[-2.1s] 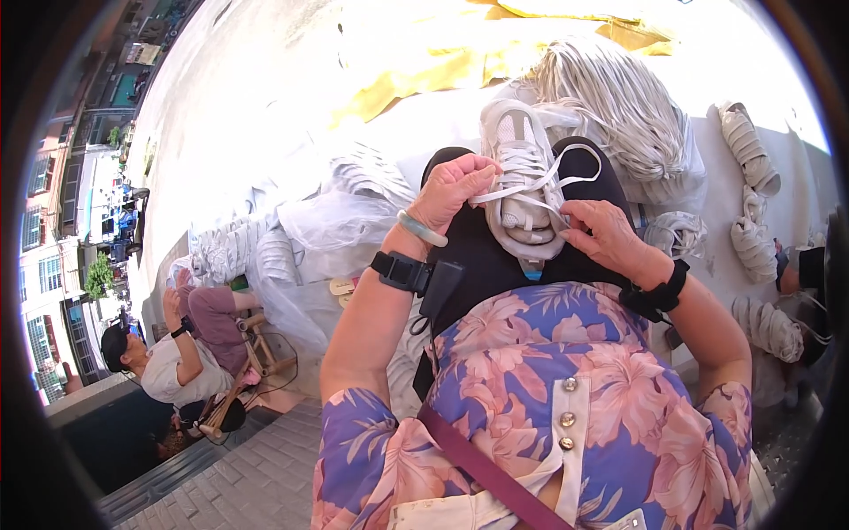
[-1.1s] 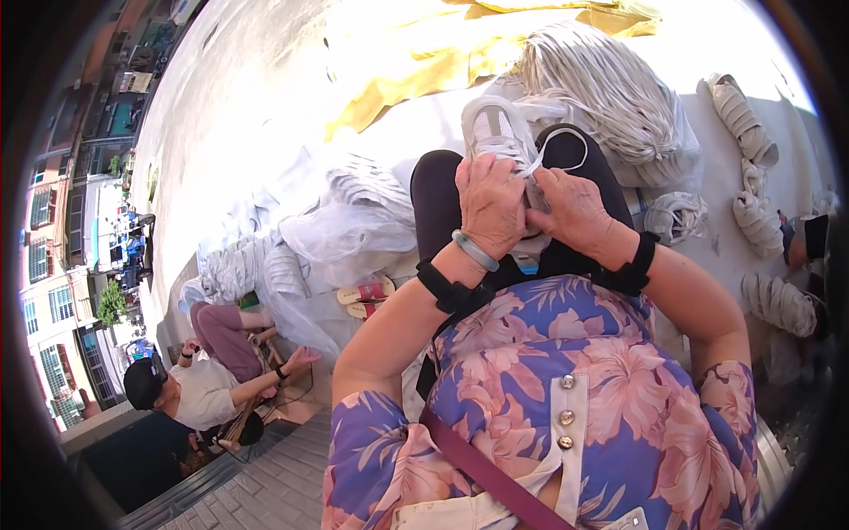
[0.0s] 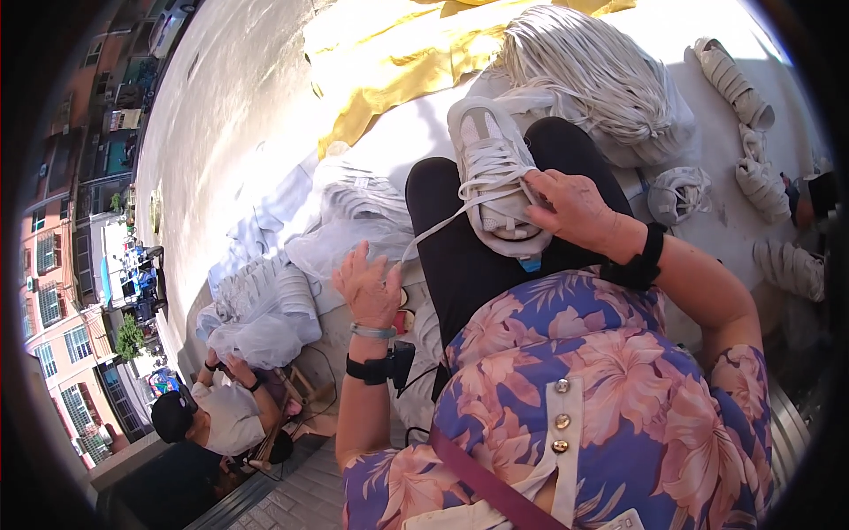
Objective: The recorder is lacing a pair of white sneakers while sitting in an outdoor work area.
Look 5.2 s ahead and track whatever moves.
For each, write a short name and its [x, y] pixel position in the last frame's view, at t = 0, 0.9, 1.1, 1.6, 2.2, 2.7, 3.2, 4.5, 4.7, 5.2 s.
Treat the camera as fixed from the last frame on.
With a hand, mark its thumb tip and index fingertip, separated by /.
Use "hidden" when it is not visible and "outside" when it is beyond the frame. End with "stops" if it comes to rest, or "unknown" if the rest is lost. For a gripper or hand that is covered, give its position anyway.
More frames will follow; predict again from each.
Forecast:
left hand: [391, 274]/[384, 262] [405, 232]/[401, 230] [378, 251]/[373, 253] [473, 238]/[480, 249] [527, 218]/[527, 207] [520, 216]/[524, 209] [519, 212]/[520, 206] [501, 211]/[500, 219] [464, 263]/[463, 270] [425, 243]/[425, 246]
right hand: [536, 208]/[532, 186] [610, 174]/[608, 170] [628, 177]/[627, 175] [575, 200]/[578, 217] [543, 175]/[547, 180] [529, 177]/[534, 179] [526, 174]/[531, 174] [529, 178]/[532, 180] [526, 182]/[529, 187] [540, 184]/[536, 188]

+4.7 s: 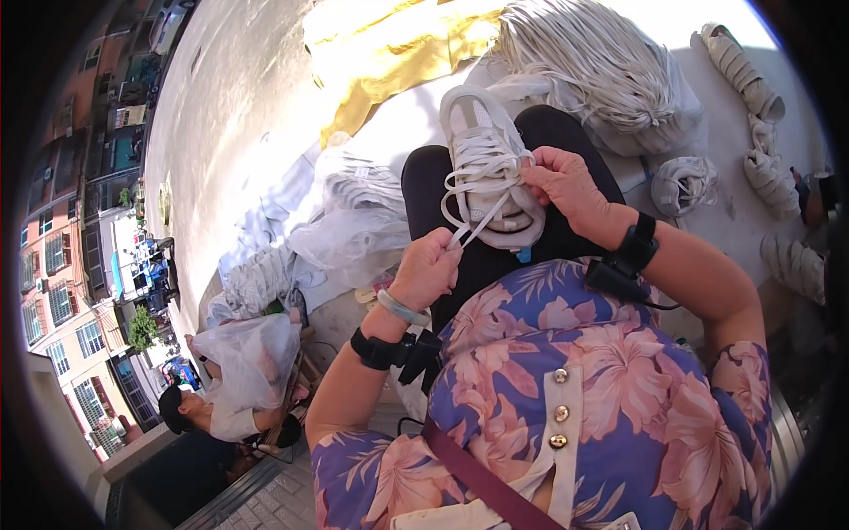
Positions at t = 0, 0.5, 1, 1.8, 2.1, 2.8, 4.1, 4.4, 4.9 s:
white shoelace: [484, 178] [487, 172] [489, 170] [485, 168] [492, 158] [501, 151] [503, 155] [507, 163] [501, 158]
left hand: [461, 251]/[460, 258] [422, 232]/[422, 234] [341, 222]/[343, 216] [432, 202]/[433, 208] [473, 185]/[472, 182] [473, 173]/[465, 160] [450, 161]/[458, 165] [469, 181]/[475, 184] [386, 222]/[390, 221]
right hand: [523, 171]/[526, 176] [538, 173]/[534, 176] [547, 156]/[537, 163] [509, 201]/[509, 204] [503, 198]/[502, 208] [510, 185]/[512, 185] [549, 198]/[555, 195] [596, 197]/[601, 198] [552, 169]/[556, 168]

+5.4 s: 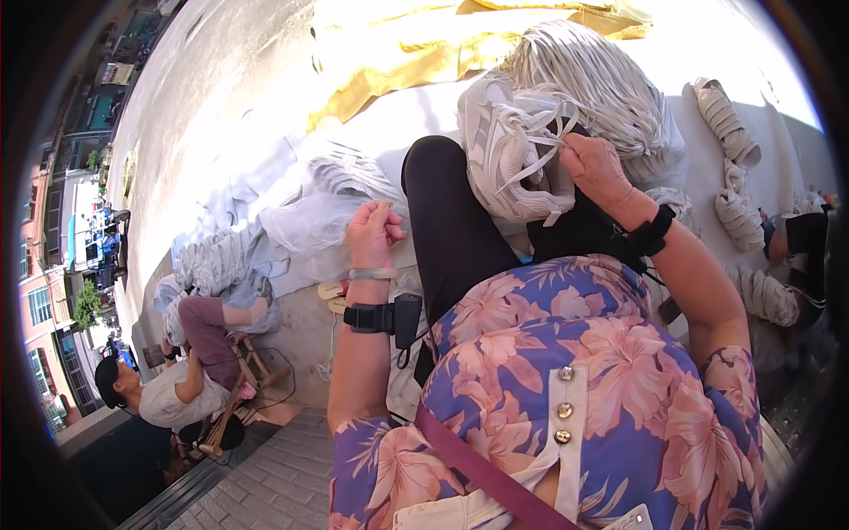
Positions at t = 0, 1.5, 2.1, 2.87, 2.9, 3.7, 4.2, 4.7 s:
white laced sneaker upper: [515, 152] [582, 167] [508, 172] [496, 195] [497, 200] [509, 217] hidden hidden
white shoelace: [539, 135] [625, 158] [528, 159] [474, 192] [475, 196] hidden hidden hidden
white unlaced sneaker upper: hidden [437, 93] [545, 58] [524, 103] [524, 106] [500, 148] [495, 166] [498, 168]
left hand: [385, 203]/[388, 203] [385, 92]/[392, 111] [475, 43]/[475, 69] [454, 104]/[462, 122] [449, 114]/[457, 131] [472, 170]/[462, 166] [470, 211]/[463, 207] [471, 213]/[465, 209]
right hand: [564, 152]/[571, 157] [635, 172]/[621, 166] [555, 159]/[566, 164] [519, 161]/[508, 142] [531, 158]/[521, 146] [532, 192]/[541, 171] [526, 223]/[527, 196] [550, 367]/[518, 333]

